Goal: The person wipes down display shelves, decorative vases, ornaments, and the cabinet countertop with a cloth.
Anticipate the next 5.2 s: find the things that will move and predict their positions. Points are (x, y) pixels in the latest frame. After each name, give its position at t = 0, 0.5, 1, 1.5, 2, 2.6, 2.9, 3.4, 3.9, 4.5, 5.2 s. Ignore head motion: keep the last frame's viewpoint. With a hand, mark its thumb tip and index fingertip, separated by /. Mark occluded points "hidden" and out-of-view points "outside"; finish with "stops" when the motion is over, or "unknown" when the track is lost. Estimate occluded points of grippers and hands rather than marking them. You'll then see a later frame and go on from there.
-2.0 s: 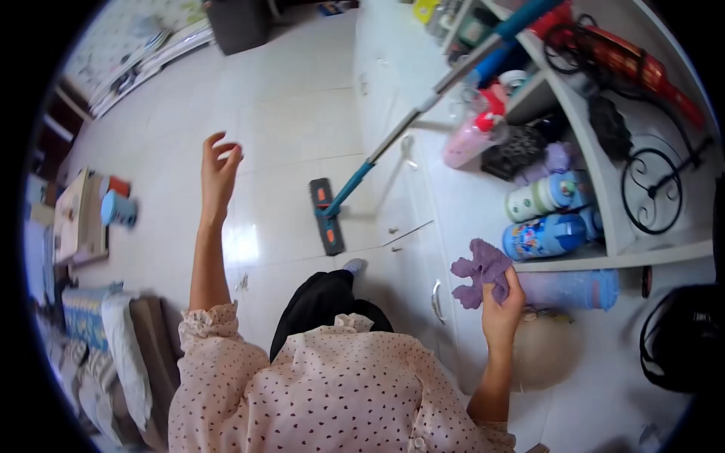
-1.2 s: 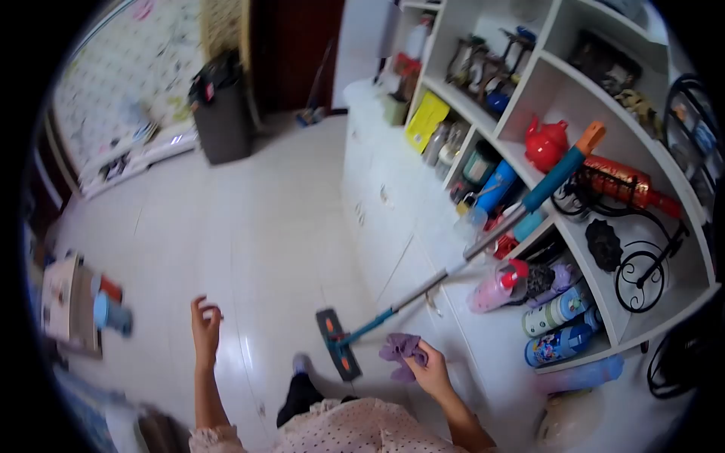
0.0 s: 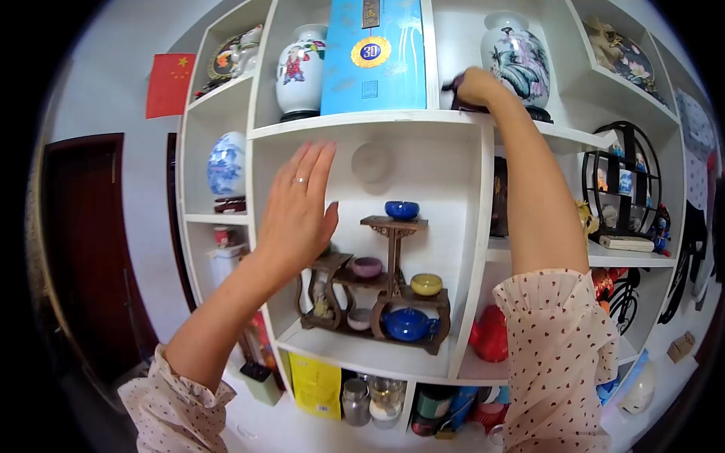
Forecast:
purple cleaning cloth: (459, 94) (461, 86) (464, 78) (466, 70) (435, 59) (443, 76) (494, 42) (456, 109) (474, 115) (589, 134) hidden
left hand: (327, 204)/(332, 142) (367, 141)/(364, 109) (369, 145)/(366, 109) (368, 147)/(368, 108) (378, 141)/(371, 108) (383, 142)/(375, 106) (380, 143)/(375, 107) (378, 145)/(373, 107) (396, 138)/(400, 95) (483, 135)/(485, 107) (482, 138)/(483, 111)
right hand: (456, 94)/(460, 91) (461, 118)/(465, 116) (455, 119)/(462, 113) (466, 55)/(475, 54) (442, 46)/(443, 50) (445, 72)/(447, 67) (498, 38)/(496, 34) (468, 112)/(464, 116) (482, 115)/(477, 100) (585, 122)/(583, 116) (560, 135)/(559, 133)

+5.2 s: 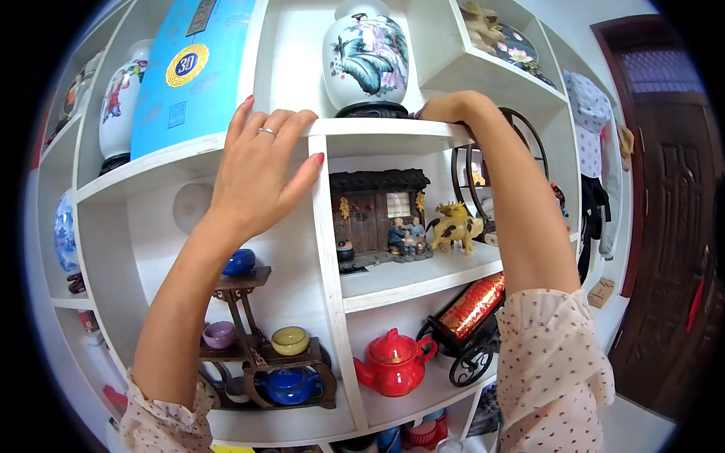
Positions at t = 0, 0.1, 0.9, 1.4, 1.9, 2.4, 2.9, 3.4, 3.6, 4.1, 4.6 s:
purple cleaning cloth: hidden hidden (449, 96) (386, 138) (167, 180) (123, 185) (90, 178) (128, 185) (116, 182) (108, 175) (333, 129)
left hand: (309, 156)/(309, 117) (310, 155)/(310, 116) (221, 108)/(208, 70) (217, 82)/(199, 44) (112, 123)/(95, 101) (81, 135)/(74, 117) (65, 195)/(69, 183) (79, 180)/(85, 173) (75, 180)/(87, 184) stops
right hand: (420, 133)/(419, 131) (418, 137)/(418, 133) (453, 83)/(447, 68) (373, 121)/(382, 104) (174, 172)/(151, 165) (129, 180)/(109, 169) (72, 199)/(64, 194) (138, 180)/(112, 172) (128, 174)/(101, 167) (79, 196)/(76, 190) (336, 122)/(329, 100)

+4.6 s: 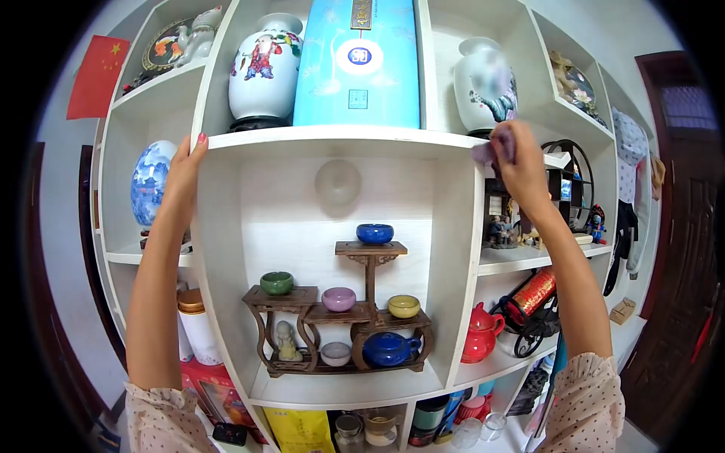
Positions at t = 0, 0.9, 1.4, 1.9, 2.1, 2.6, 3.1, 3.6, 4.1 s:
purple cleaning cloth: (496, 149) (467, 199) (448, 367) (448, 168) (441, 206) (449, 230) (456, 206) (461, 211) (447, 300)
left hand: (205, 131)/(207, 133) (198, 137)/(201, 142) (188, 148)/(186, 143) (195, 253)/(182, 225) (217, 312)/(202, 283) (289, 372)/(274, 346) (300, 390)/(292, 373) (313, 406)/(308, 392) (306, 416)/(302, 403)
right hand: (496, 145)/(498, 131) (466, 174)/(475, 162) (453, 362)/(455, 349) (453, 164)/(447, 155) (451, 205)/(450, 201) (449, 232)/(451, 230) (453, 189)/(448, 186) (457, 190)/(453, 190) (453, 297)/(452, 294)

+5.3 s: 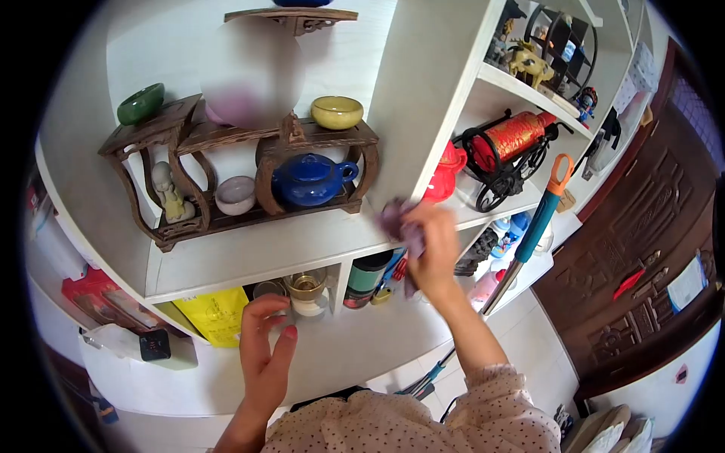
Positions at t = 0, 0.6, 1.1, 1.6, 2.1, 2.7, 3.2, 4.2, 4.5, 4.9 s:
purple cleaning cloth: (401, 229) (450, 237) (380, 267) (219, 266) (194, 272) (167, 282) (150, 279) (131, 269) (101, 261) (59, 195)
left hand: (290, 333)/(280, 308) (290, 332)/(281, 309) (302, 336)/(289, 308) (182, 322)/(168, 299) (175, 312)/(158, 279) (164, 315)/(160, 294) (136, 355)/(128, 342) (152, 312)/(122, 290) (107, 284)/(92, 274) (68, 226)/(56, 220)
right hand: (409, 233)/(409, 216) (451, 243)/(457, 224) (382, 258)/(373, 243) (198, 272)/(194, 261) (206, 282)/(191, 251) (183, 284)/(155, 263) (164, 276)/(148, 257) (126, 266)/(138, 237) (100, 264)/(101, 217) (57, 205)/(62, 151)

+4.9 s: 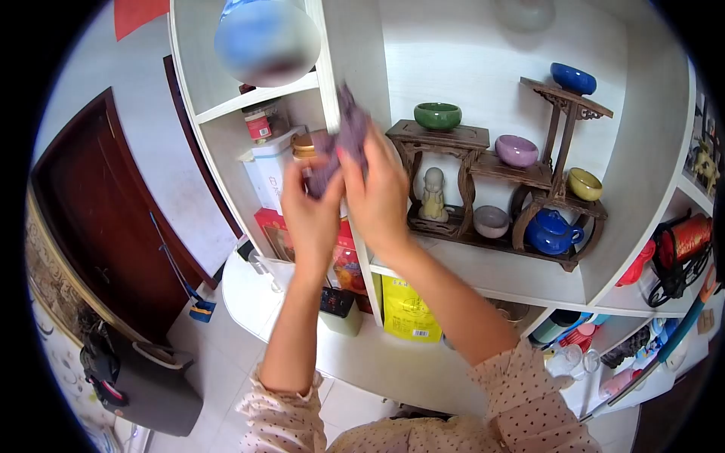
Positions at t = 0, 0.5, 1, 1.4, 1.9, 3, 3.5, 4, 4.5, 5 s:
purple cleaning cloth: (343, 145) (354, 119) outside outside (299, 49) (377, 320) (362, 308) (361, 303) (365, 317) (527, 336)
left hand: (340, 173)/(323, 162) (337, 207)/(314, 179) (351, 153)/(318, 123) (349, 153)/(320, 124) (268, 177)/(236, 153) (269, 381)/(248, 361) (284, 357)/(270, 337) (294, 322)/(288, 305) (295, 320)/(291, 303) (316, 336)/(313, 319)
right hand: (346, 152)/(364, 113) (355, 117)/(368, 82) outside outside (321, 62)/(281, 40) (379, 328)/(376, 316) (375, 309)/(371, 303) (372, 306)/(366, 296) (375, 311)/(370, 301) (549, 325)/(560, 312)

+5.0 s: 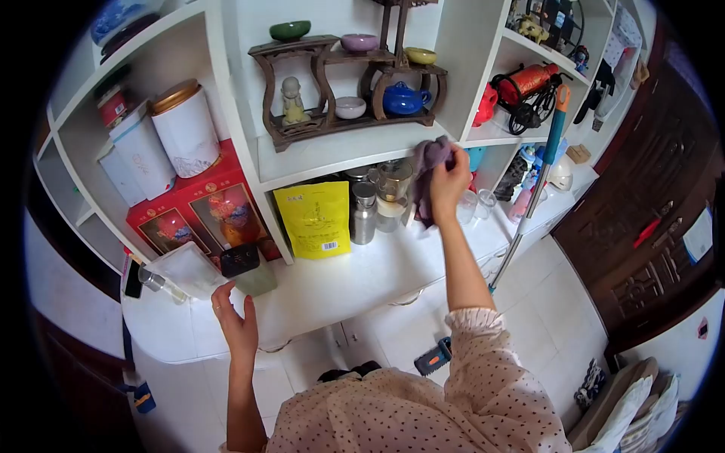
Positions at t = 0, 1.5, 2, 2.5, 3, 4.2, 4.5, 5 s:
purple cleaning cloth: (428, 176) (409, 227) (400, 232) (411, 250) (399, 241) (398, 232) (399, 227) (410, 248)
left hand: (247, 299)/(234, 283) (424, 241)/(425, 214) (429, 227)/(412, 213) (426, 263)/(414, 243) (361, 286)/(357, 271) stops
right hand: (441, 159)/(444, 145) (400, 243)/(409, 221) (404, 238)/(409, 215) (411, 257)/(415, 240) (408, 234)/(406, 215) (400, 227)/(416, 218) (407, 214)/(420, 205) (417, 243)/(430, 230)

